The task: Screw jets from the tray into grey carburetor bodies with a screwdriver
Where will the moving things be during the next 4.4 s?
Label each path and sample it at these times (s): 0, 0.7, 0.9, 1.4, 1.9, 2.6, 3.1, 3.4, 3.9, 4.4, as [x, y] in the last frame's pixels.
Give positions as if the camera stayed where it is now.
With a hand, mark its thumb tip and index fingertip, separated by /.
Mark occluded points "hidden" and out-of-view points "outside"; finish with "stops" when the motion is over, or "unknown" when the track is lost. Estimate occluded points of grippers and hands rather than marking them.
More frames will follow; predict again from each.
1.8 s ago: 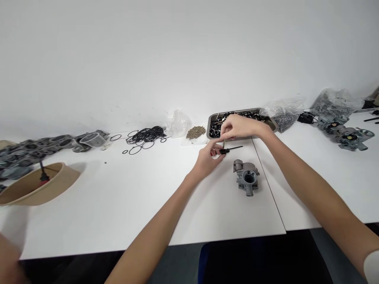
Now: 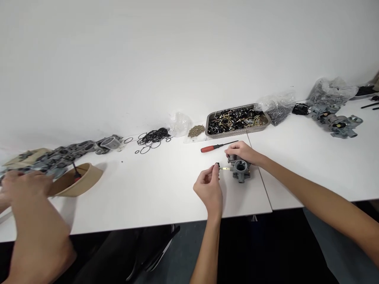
red-handled screwdriver: [217, 147] [217, 147] [217, 147] [219, 146] [167, 135] [169, 136] [177, 135] stops
brass shaft with black lever: [223, 167] [231, 172] stops
left hand: [222, 164]/[221, 167] [230, 175]/[230, 172] [229, 177]/[231, 177] [213, 149]/[212, 147] [156, 125]/[158, 131] [159, 128]/[160, 133] [162, 126]/[166, 131] [165, 128]/[169, 132] stops
right hand: [224, 152]/[228, 157] [220, 158]/[227, 164] [220, 158]/[227, 163] [220, 158]/[226, 163] [221, 158]/[227, 164] [226, 146]/[227, 149] [236, 123]/[234, 123] [240, 119]/[237, 117] [250, 124]/[248, 121] [231, 117]/[228, 115]

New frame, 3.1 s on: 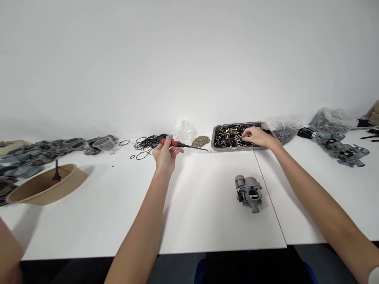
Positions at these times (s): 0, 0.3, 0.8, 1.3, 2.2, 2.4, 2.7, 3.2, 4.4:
red-handled screwdriver: [182, 145] [184, 146] [184, 146] [183, 146] [183, 145] [184, 146] [185, 147] [187, 147] [192, 147]
round brass disc: hidden hidden hidden hidden [243, 143] [245, 163] [249, 175] [252, 187] hidden
left hand: [169, 134]/[172, 140] [171, 136]/[174, 142] [173, 137]/[175, 142] [171, 137]/[174, 142] [172, 135]/[174, 141] [173, 135]/[176, 141] [175, 135]/[178, 141] [176, 137]/[180, 142] [182, 135]/[185, 142]
right hand: [244, 139]/[242, 139] [247, 136]/[244, 134] [256, 141]/[253, 138] [238, 133]/[234, 130] [242, 141]/[241, 141] [246, 161]/[242, 161] [250, 177]/[246, 173] [252, 187]/[247, 187] [249, 191]/[240, 180]

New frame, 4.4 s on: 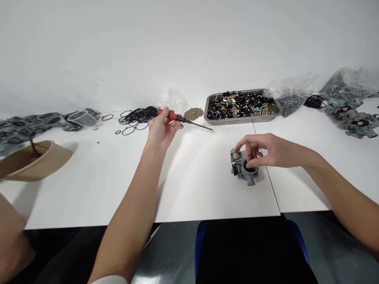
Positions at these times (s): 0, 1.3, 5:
red-handled screwdriver: [181, 119] [205, 124] hidden
left hand: [167, 103]/[172, 112] [191, 103]/[198, 115] unknown
right hand: [245, 166]/[236, 155] [236, 150]/[235, 144] [242, 184]/[228, 173]

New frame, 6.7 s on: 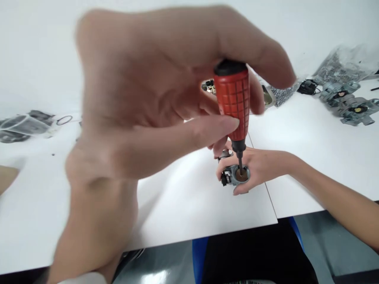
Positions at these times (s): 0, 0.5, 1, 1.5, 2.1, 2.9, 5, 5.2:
red-handled screwdriver: [236, 126] [252, 138] hidden [247, 133] [248, 137] [240, 130] [260, 144] [253, 139]
grey carburetor body: [235, 172] [235, 169] [235, 170] [236, 170] [236, 170] [236, 170] [232, 204] [232, 204]
brass shaft with black lever: [226, 179] [224, 175] [226, 175] [226, 175] [225, 175] [226, 175] [217, 210] [217, 210]
round brass disc: [241, 175] [240, 172] [241, 172] [241, 172] [241, 172] [241, 172] [240, 205] [240, 205]

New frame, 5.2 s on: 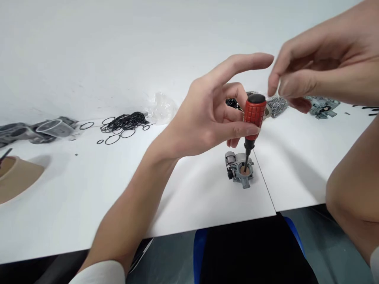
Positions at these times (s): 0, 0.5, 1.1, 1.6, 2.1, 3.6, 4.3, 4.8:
red-handled screwdriver: [252, 133] hidden hidden [235, 123] [214, 141] [211, 141] stops
grey carburetor body: [240, 169] [253, 171] [351, 134] [334, 101] hidden hidden hidden hidden
left hand: [261, 131]/[274, 72] [252, 135]/[271, 106] [234, 115]/[244, 74] [231, 127]/[225, 115] [205, 143]/[204, 141] [202, 144]/[200, 142] stops
right hand: [270, 96]/[272, 97] [261, 175]/[252, 171] [362, 135]/[354, 128] [313, 110]/[311, 99] [245, 133]/[242, 132] [247, 134]/[245, 134] [229, 117]/[233, 118] [232, 117]/[232, 114]

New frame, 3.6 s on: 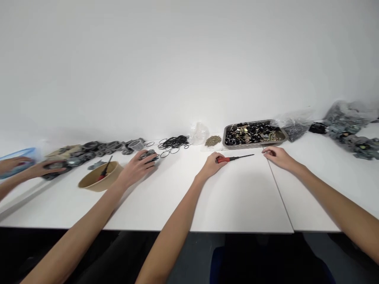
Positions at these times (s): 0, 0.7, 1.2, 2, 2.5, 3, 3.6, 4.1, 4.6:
grey carburetor body: [149, 156] [149, 156] [149, 156] [149, 156] [149, 156] [149, 156] [138, 158] [185, 157] [275, 188]
brass shaft with black lever: hidden [249, 139] [251, 137] [251, 158] [246, 169] [249, 170] stops
left hand: [226, 161]/[224, 159] [226, 161]/[224, 160] [226, 161]/[224, 159] [226, 160]/[225, 159] [238, 161]/[238, 157] [245, 161]/[243, 161] [154, 155]/[150, 155] [192, 155]/[189, 153] [270, 197]/[270, 180]
right hand: [264, 154]/[263, 154] [248, 139]/[252, 141] [251, 140]/[251, 137] [253, 155]/[252, 153] [245, 164]/[244, 165] [249, 155]/[250, 159] stops

